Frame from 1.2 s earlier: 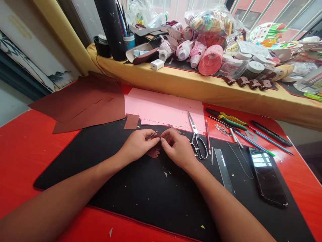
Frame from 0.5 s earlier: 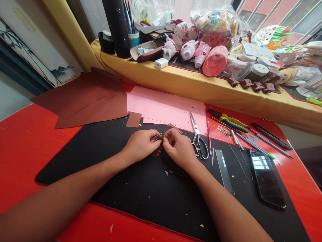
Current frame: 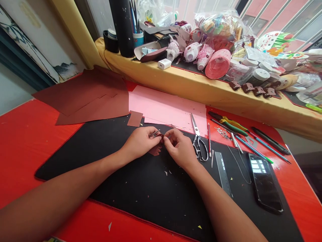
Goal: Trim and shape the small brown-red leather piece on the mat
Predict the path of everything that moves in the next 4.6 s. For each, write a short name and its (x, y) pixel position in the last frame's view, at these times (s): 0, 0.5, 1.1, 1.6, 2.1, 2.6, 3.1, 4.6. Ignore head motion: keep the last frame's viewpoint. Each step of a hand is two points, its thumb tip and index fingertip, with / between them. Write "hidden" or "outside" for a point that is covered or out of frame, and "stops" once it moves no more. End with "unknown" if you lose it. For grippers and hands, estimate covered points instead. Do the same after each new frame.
small brown-red leather piece: (157, 145) (158, 143) (160, 141) (160, 141) (160, 139) (155, 145) (154, 146) (152, 137)
left hand: (164, 138)/(160, 140) (162, 139)/(159, 143) (159, 140)/(160, 140) (159, 140)/(159, 140) (160, 140)/(165, 138) (163, 136)/(162, 137) (166, 136)/(160, 139) (157, 127)/(151, 129)
right hand: (166, 139)/(165, 139) (165, 140)/(164, 139) (165, 141)/(164, 140) (165, 141)/(165, 142) (165, 140)/(165, 140) (166, 137)/(165, 137) (166, 137)/(166, 140) (196, 149)/(196, 143)

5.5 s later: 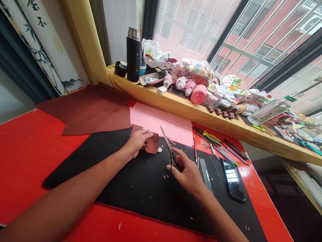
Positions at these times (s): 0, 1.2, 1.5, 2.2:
right hand: (170, 165)/(171, 149) (164, 169)/(165, 154) stops

